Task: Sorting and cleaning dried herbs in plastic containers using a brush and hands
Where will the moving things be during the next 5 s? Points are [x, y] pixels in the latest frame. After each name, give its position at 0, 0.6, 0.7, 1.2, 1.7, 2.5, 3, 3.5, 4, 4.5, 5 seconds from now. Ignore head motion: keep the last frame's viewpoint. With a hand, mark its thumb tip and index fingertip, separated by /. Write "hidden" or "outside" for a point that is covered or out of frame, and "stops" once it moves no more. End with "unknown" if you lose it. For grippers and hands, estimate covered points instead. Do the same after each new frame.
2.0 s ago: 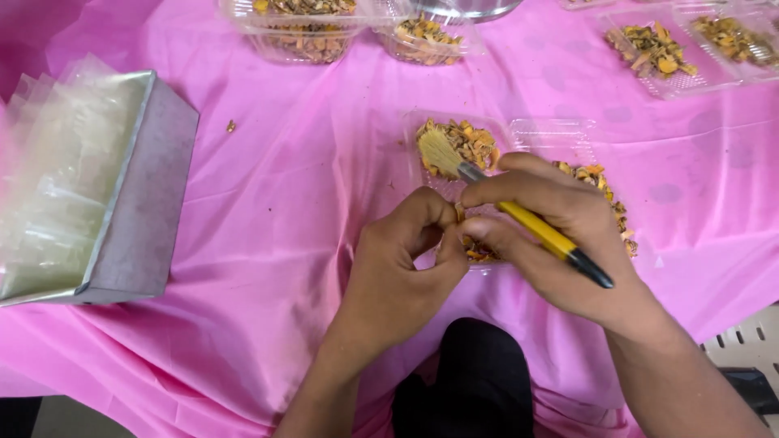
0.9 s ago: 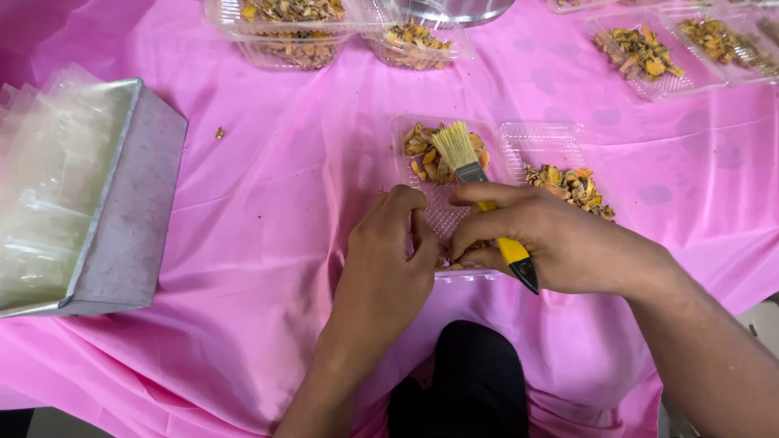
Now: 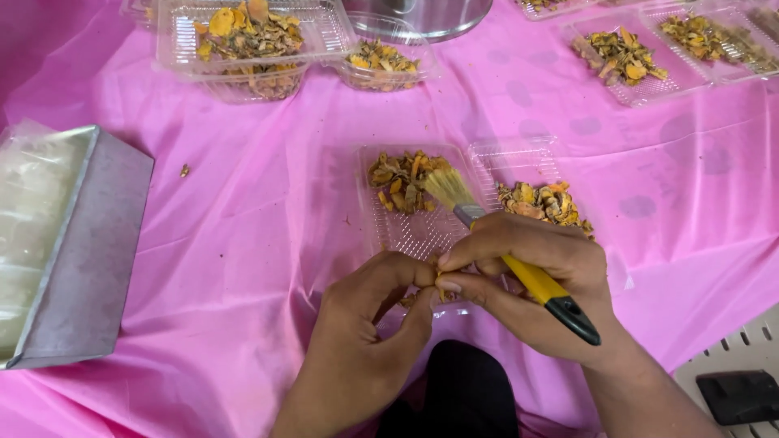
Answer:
yellow-handled brush: [506, 254] [524, 302] [526, 320] [536, 364] [479, 284] [528, 362] [503, 369] [475, 293] [440, 162] [463, 236] [455, 238]
orange dried herb slice: [439, 281] [392, 257] [390, 253] [385, 263] [426, 277] [399, 272] [409, 275] [420, 279] hidden hidden hidden
small yellow herb chip: hidden hidden hidden hidden hidden hidden hidden hidden hidden [414, 286] [430, 282]
left hand: [433, 294]/[440, 289] [390, 276]/[383, 279] [390, 272]/[384, 275] [381, 272]/[376, 281] [417, 288]/[422, 301] [402, 292]/[392, 309] [400, 278]/[404, 293] [416, 291]/[422, 296] [389, 262]/[392, 243] [378, 262]/[387, 266] [385, 260]/[388, 260]
right hand: [439, 280]/[444, 266] [556, 304]/[514, 240] [543, 355]/[503, 267] [535, 344]/[490, 301] [423, 293]/[432, 280] [496, 363]/[484, 317] [502, 380]/[493, 327] [445, 318]/[432, 299] [413, 184]/[409, 184] [421, 294]/[414, 285] [419, 287]/[416, 294]

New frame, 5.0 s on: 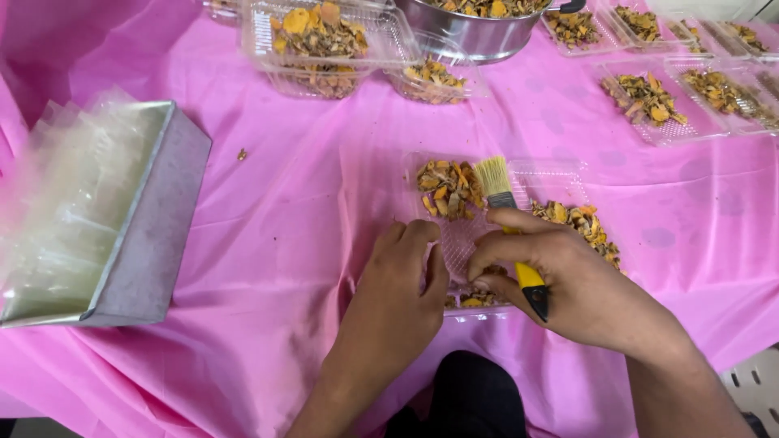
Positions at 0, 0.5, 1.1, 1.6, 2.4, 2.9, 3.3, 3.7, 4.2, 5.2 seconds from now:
yellow-handled brush: [514, 237] [590, 257] [657, 286] [612, 364] [542, 295] [557, 291] [562, 321] [568, 354] [533, 197] [530, 241]
small yellow herb chip: [485, 276] [512, 272] [484, 277] [461, 253] [485, 291] [505, 286] [468, 265] [462, 253] hidden hidden
left hand: [438, 252]/[439, 253] [504, 279]/[515, 275] [478, 282]/[475, 290] [447, 266]/[452, 264] [475, 289]/[472, 308] [491, 294]/[506, 294] [462, 277]/[464, 282] [457, 267]/[456, 274] [457, 256]/[457, 246] [437, 251]/[447, 243]
right hand: [473, 280]/[471, 286] [513, 280]/[526, 263] [721, 337]/[623, 256] [643, 418]/[580, 340] [486, 296]/[503, 284] [504, 290]/[510, 285] unknown

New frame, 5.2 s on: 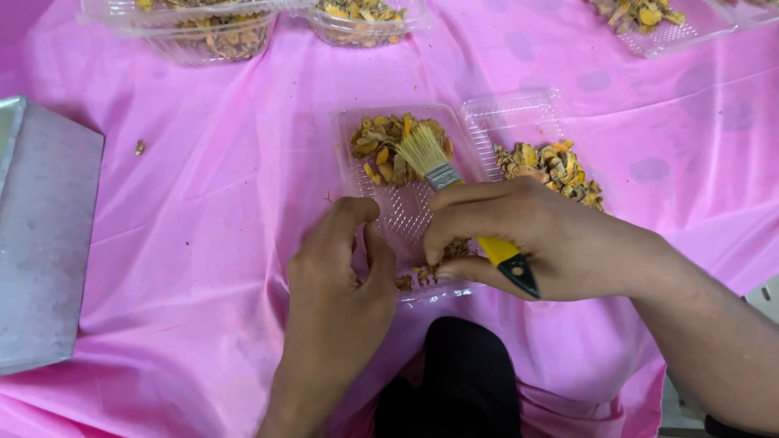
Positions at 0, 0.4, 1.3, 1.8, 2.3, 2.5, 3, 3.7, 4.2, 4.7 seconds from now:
yellow-handled brush: [469, 213] [473, 199] [450, 211] [448, 213] [481, 212] [481, 219] [515, 396] [509, 376] [459, 256] [436, 275]
long orange herb slice: hidden hidden hidden hidden [422, 249] [423, 260] [391, 230] [389, 237] [407, 258] [395, 272]
left hand: [372, 234]/[382, 223] [374, 229]/[382, 224] [366, 229]/[378, 228] [367, 228]/[377, 213] [408, 257]/[416, 259] [408, 268]/[408, 273] [387, 235]/[379, 260] [379, 244]/[378, 259] [380, 250]/[387, 263] [387, 278]/[394, 283]
right hand: [437, 273]/[439, 268] [507, 261]/[425, 269] [530, 254]/[457, 288] [439, 276]/[419, 287] [427, 264]/[416, 247] [431, 269]/[415, 256] outside/[500, 325] [534, 409]/[488, 337] [412, 282]/[423, 254] [397, 289]/[398, 288]

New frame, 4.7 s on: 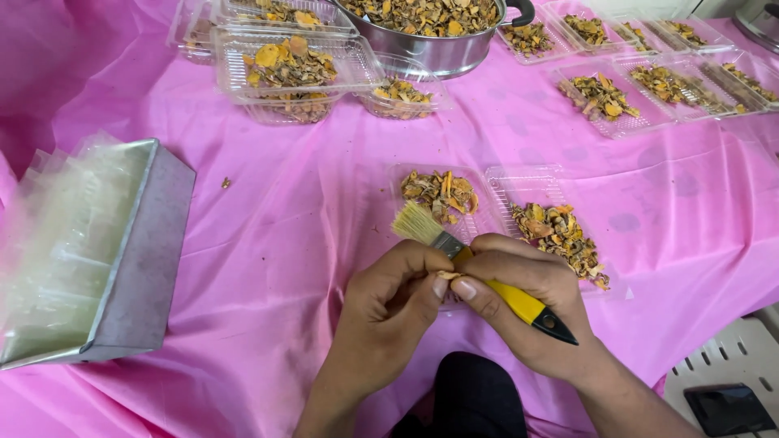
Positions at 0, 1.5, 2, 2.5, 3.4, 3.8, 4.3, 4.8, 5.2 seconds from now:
yellow-handled brush: [483, 273] [516, 211] [483, 193] [486, 240] [522, 255] [530, 333] [538, 281] [513, 261] [578, 319]
small yellow herb chip: hidden hidden hidden hidden [468, 265] [452, 261] [437, 266] [468, 281] [454, 272]
left hand: [445, 278]/[449, 282] [446, 255]/[453, 238] [426, 256]/[434, 222] [421, 254]/[433, 225] [457, 274]/[469, 270] [446, 270]/[456, 269] [432, 272]/[434, 281] [463, 285]/[469, 284] [454, 284]/[450, 288]
right hand: [458, 280]/[454, 285] [492, 233]/[486, 226] [471, 207]/[438, 193] [464, 285]/[463, 291] [488, 271]/[471, 255] [570, 352]/[515, 338] [517, 306]/[502, 283] [475, 284]/[475, 271] [562, 343]/[527, 321]

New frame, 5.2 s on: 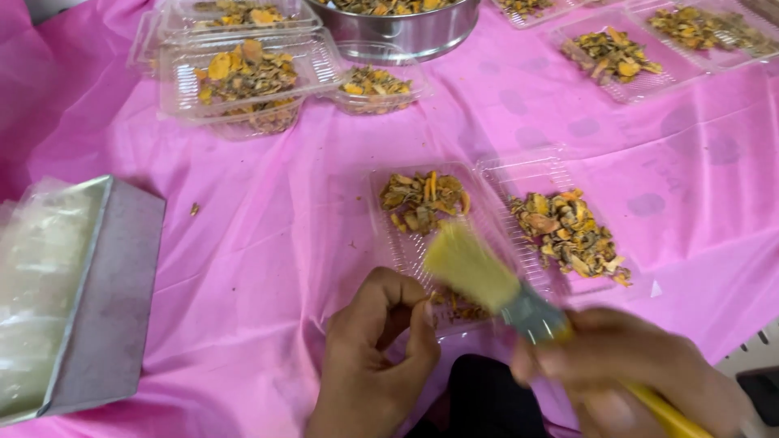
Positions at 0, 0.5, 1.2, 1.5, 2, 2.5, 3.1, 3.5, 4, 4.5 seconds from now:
yellow-handled brush: [578, 353] [532, 270] [433, 143] [479, 219] [487, 246] [497, 237] [490, 250] [540, 291] [517, 375] [505, 329]
small brown herb chip: hidden hidden hidden hidden hidden hidden [439, 289] [416, 287] [404, 285] [392, 283]
left hand: [433, 310]/[429, 316] [422, 308]/[411, 318] [399, 282]/[406, 273] [400, 284]/[401, 292] [399, 279]/[401, 292] [399, 282]/[405, 281] [433, 303]/[442, 294] [416, 304]/[407, 311] [397, 299]/[389, 311] [391, 294]/[385, 309]
right hand: [559, 384]/[518, 355] [518, 284]/[483, 288] [393, 177]/[400, 180] [470, 258]/[418, 249] [473, 289]/[462, 301] [472, 285]/[466, 291] [448, 291]/[440, 288] [534, 340]/[500, 240] [553, 399]/[502, 334] [498, 346]/[464, 311]

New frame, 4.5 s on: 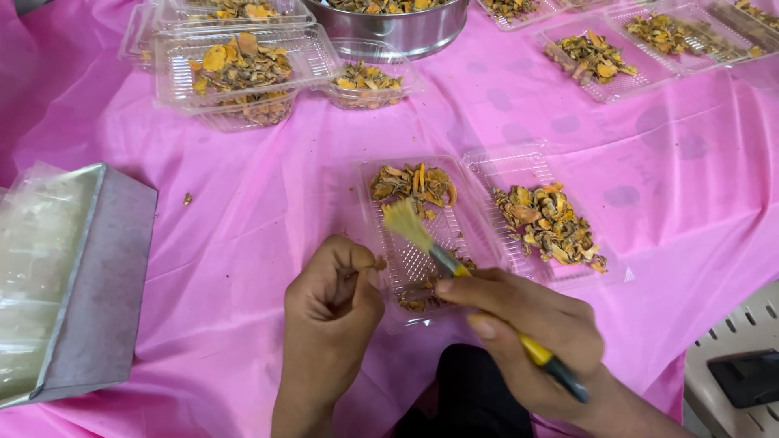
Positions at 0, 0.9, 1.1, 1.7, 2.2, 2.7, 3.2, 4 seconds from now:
yellow-handled brush: [484, 298] [448, 266] [454, 270] [508, 278] [446, 142] [477, 203] [484, 207] [497, 246]
small brown herb chip: [380, 263] [406, 277] [394, 279] [378, 265] hidden hidden hidden hidden
left hand: [379, 274]/[373, 287] [406, 293]/[406, 299] [392, 290]/[384, 297] [376, 274]/[376, 282] [384, 264]/[386, 247] [396, 278]/[395, 239] [391, 268]/[394, 246] [401, 274]/[396, 286]
right hand: [477, 314]/[446, 283] [414, 281]/[409, 269] [439, 289]/[434, 257] [488, 282]/[455, 269] [411, 170]/[407, 174] [469, 252]/[430, 243] [451, 255]/[450, 251] [467, 281]/[453, 221]

